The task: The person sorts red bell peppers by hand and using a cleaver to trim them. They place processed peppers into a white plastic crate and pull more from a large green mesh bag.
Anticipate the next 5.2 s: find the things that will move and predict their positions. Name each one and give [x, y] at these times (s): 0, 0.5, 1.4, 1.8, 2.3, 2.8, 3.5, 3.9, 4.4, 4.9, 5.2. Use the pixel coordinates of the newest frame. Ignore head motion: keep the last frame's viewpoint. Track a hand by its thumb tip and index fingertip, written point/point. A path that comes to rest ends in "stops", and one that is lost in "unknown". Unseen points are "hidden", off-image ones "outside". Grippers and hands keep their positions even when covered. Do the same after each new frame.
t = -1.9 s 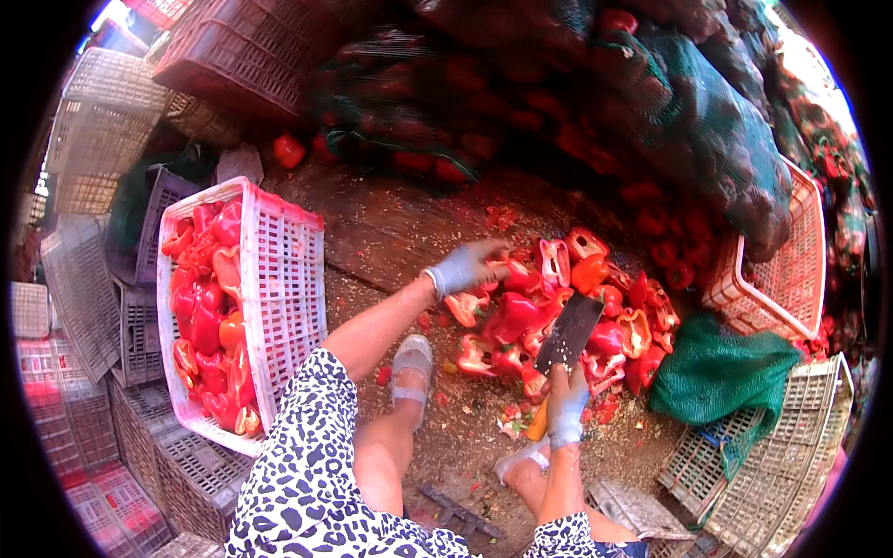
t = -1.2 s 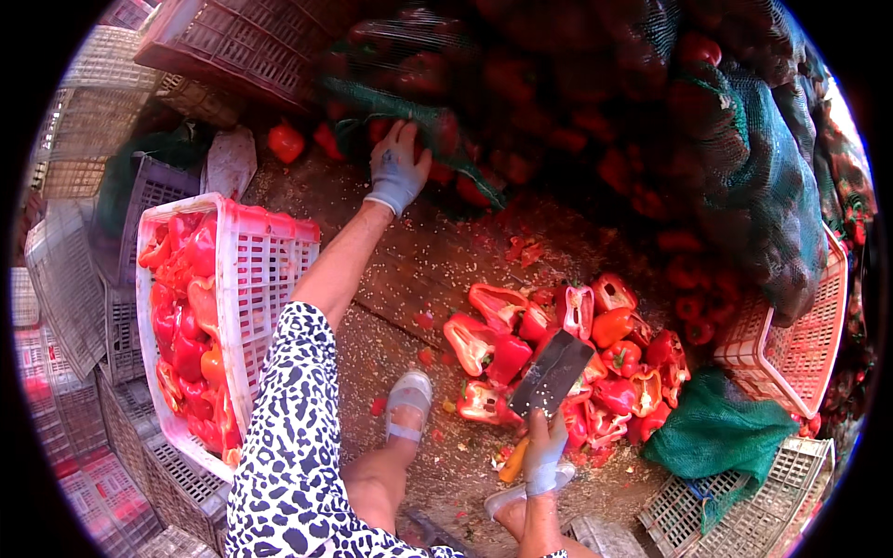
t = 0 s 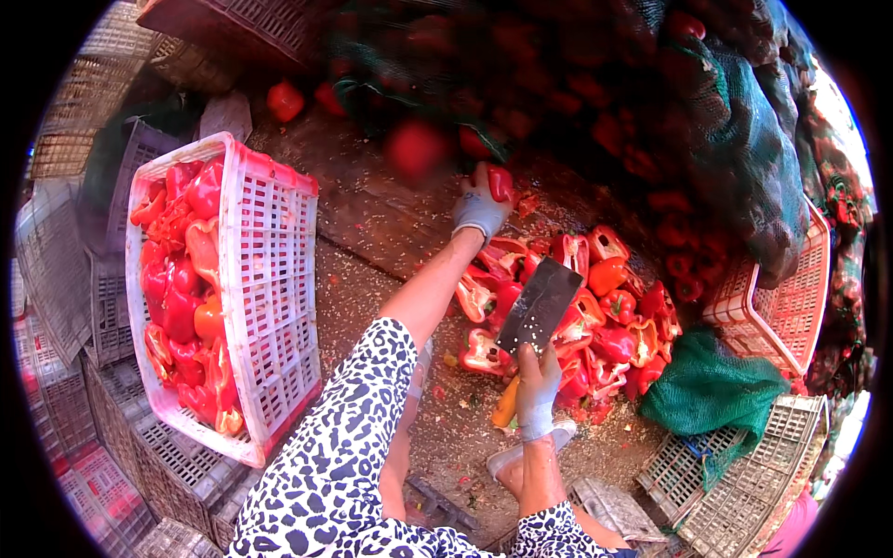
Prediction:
cleaver with orange handle: [540, 307] [548, 309] [580, 281] [553, 259] [579, 297] [576, 285] [548, 284] [538, 288] [534, 282] [522, 290] [519, 291]
red bell pepper: [497, 183] [529, 212] [537, 217] [536, 260] [520, 314] [520, 314] hidden hidden hidden hidden hidden
broken red bell pepper: [414, 148] [414, 148] [414, 148] [414, 148] [418, 149] [460, 194] [464, 228] [461, 216] [186, 140] [201, 191] [201, 191]
left hand: [505, 198]/[475, 164] [523, 231]/[524, 183] [542, 227]/[534, 201] [543, 286]/[532, 236] [416, 145]/[395, 128] [445, 190]/[441, 172] [457, 220]/[458, 202] [449, 208]/[456, 183] [164, 140]/[162, 113] [185, 215]/[187, 199] [449, 250]/[434, 224]
right hand: [527, 346]/[527, 338] [536, 344]/[535, 339] [557, 321]/[564, 316] [542, 305]/[551, 306] [569, 324]/[567, 320] [564, 325]/[567, 315] [540, 317]/[535, 309] [535, 321]/[532, 313] [528, 314]/[525, 307] [520, 321]/[519, 315] [514, 323]/[512, 318]

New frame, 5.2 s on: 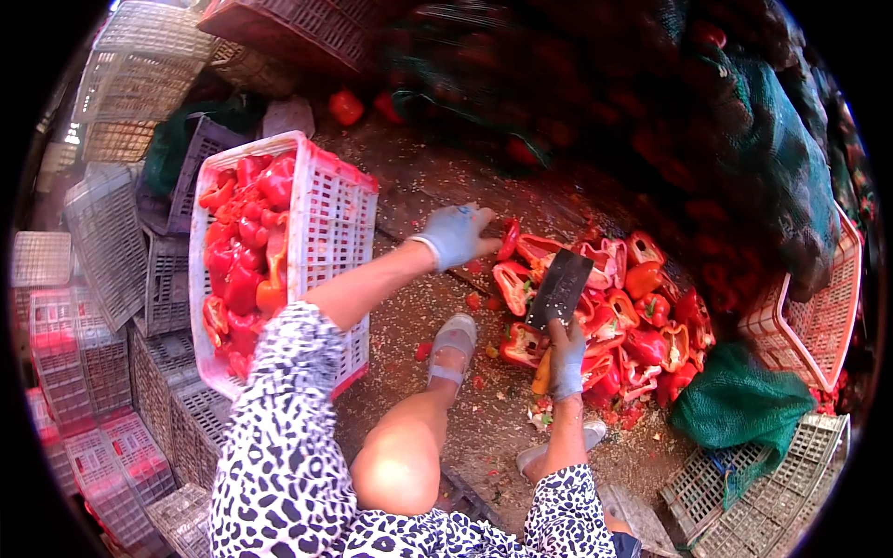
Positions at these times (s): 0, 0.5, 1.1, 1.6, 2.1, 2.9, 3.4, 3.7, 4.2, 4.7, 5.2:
cleaver with orange handle: [560, 290] [550, 291] [553, 311] [542, 303] [541, 297] [546, 318] [544, 321] [548, 323] [539, 321] [536, 315] [538, 308]
red pepper piece: [509, 239] [458, 209] hidden hidden hidden hidden hidden hidden hidden hidden hidden
small yellowish pepper scrap: [491, 352] [491, 352] [491, 352] [599, 451] [692, 532] hidden hidden hidden hidden hidden hidden
red bell pepper with green stem: hidden hidden hidden hidden hidden hidden hidden [499, 244] [475, 245] stops
split red bell pepper: hidden hidden hidden hidden hidden hidden hidden [499, 162] [489, 175] [485, 191] [376, 215]
left hand: [495, 245]/[484, 223] [444, 226]/[443, 225] [428, 288]/[419, 271] [516, 249]/[508, 250] [671, 486]/[703, 456] [505, 142]/[500, 120] [544, 144]/[540, 140] [523, 208]/[522, 191] [493, 170]/[481, 162] [470, 192]/[487, 184] [354, 235]/[364, 217]
right hand: [553, 320]/[552, 315] [544, 321]/[542, 317] [538, 337]/[541, 329] [524, 324]/[527, 325] [510, 327]/[512, 328] [537, 348]/[537, 345] [536, 348]/[538, 344] [537, 349]/[538, 345] [533, 349]/[535, 344] [531, 344]/[536, 339] [534, 339]/[537, 333]

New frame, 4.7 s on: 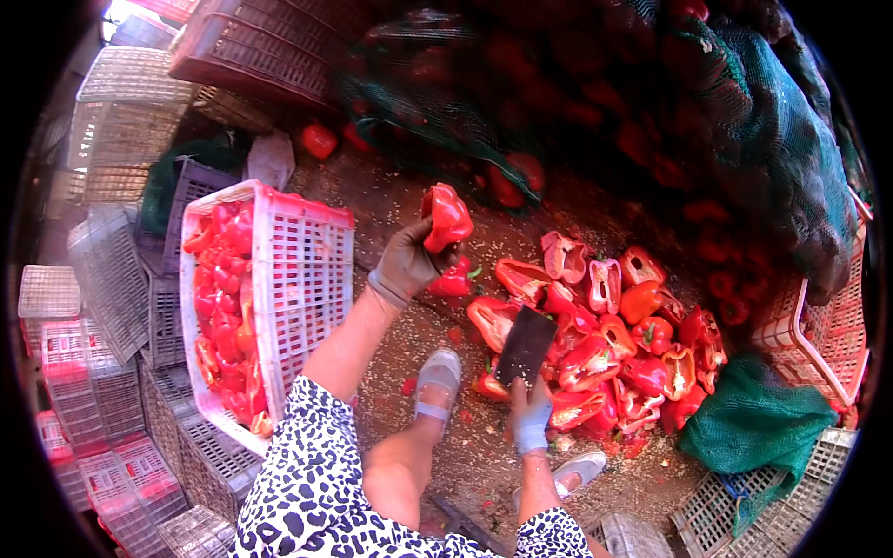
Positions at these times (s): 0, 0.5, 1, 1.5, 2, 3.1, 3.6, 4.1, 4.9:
cleaver with orange handle: [525, 347] [528, 339] [539, 335] [536, 337] [533, 339] [510, 313] [537, 334] [545, 335] [555, 312]
red bell pepper with green stem: [449, 278] [449, 278] [449, 278] [449, 278] [446, 280] [483, 328] [498, 326] [452, 270] [452, 270]
split red bell pepper: [446, 216] [308, 266] [235, 352] hidden hidden hidden hidden hidden hidden
orange-red bell pepper: [515, 179] [515, 179] [515, 179] [515, 179] [515, 179] [515, 179] [515, 179] [533, 181] [522, 328]
left hand: [429, 220]/[450, 208] [291, 288]/[293, 271] [218, 303]/[225, 290] [251, 304]/[250, 300] [436, 308]/[454, 270] [487, 328]/[484, 301] [504, 305]/[499, 253] [526, 192]/[504, 157] [515, 339]/[521, 295]
right hand: [519, 381]/[525, 373] [524, 373]/[529, 365] [532, 367]/[540, 353] [534, 368]/[539, 357] [529, 370]/[534, 359] [511, 363]/[522, 361] [532, 365]/[533, 360] [536, 370]/[537, 360] [547, 361]/[559, 354]

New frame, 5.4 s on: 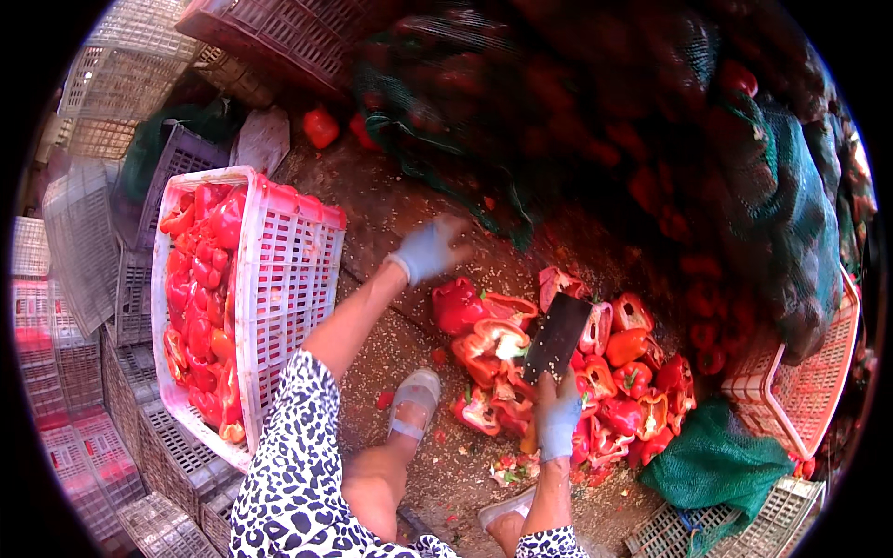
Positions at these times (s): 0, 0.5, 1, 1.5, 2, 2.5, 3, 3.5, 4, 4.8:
cleaver with orange handle: [557, 338] [555, 340] [531, 323] [554, 301] [561, 324] [557, 326] [575, 331] [575, 327] [568, 325] [566, 327]
green mesh bag of peppers: [444, 112] [448, 101] [442, 108] [442, 108] [442, 108] [442, 108] [442, 108] [456, 87] [441, 96] [430, 96]
orange-red bell pepper with stem: hidden hidden [446, 193] [500, 265] [512, 296] [518, 330] [491, 321] stops
round red bell pepper: hidden hidden hidden hidden hidden hidden hidden hidden [436, 188] [369, 356]
left hand: [464, 256]/[467, 223] [430, 128]/[414, 120] [463, 183]/[448, 168] [481, 238]/[485, 245] [502, 272]/[501, 276] [532, 319]/[523, 301] [479, 237]/[477, 219] [452, 74]/[464, 79] [454, 167]/[465, 148] [359, 86]/[360, 83]
right hand: [547, 377]/[554, 366] [549, 375]/[556, 367] [533, 356]/[536, 353] [528, 351]/[543, 336] [532, 365]/[548, 351] [544, 361]/[553, 352] [560, 359]/[563, 352] [559, 354]/[559, 349] [561, 355]/[557, 353] [562, 359]/[556, 357]

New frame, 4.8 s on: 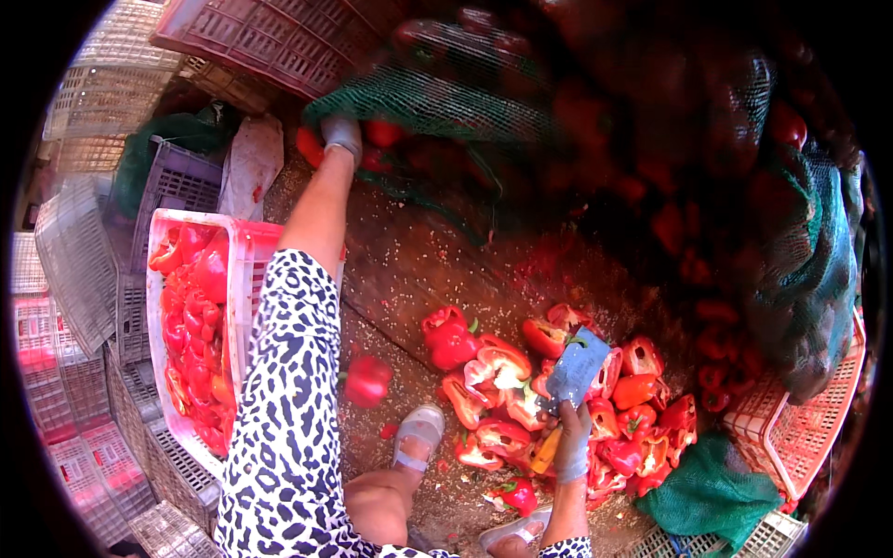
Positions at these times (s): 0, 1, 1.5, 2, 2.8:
cleaver with orange handle: [576, 368] [584, 366] [577, 364] [555, 356] [582, 365]
green mesh bag of peppers: [440, 105] [471, 97] [465, 107] [423, 95] [492, 129]
whole red bell pepper with stem: [384, 131] [384, 131] [384, 131] [389, 266] [440, 295]
left hand: [360, 95]/[361, 90] [391, 49]/[400, 56] [400, 94]/[410, 96] [354, 66]/[351, 59] [463, 128]/[471, 137]
right hand: [570, 401]/[564, 397] [577, 396]/[568, 394] [572, 393]/[562, 393] [552, 388]/[542, 387] [575, 396]/[566, 395]

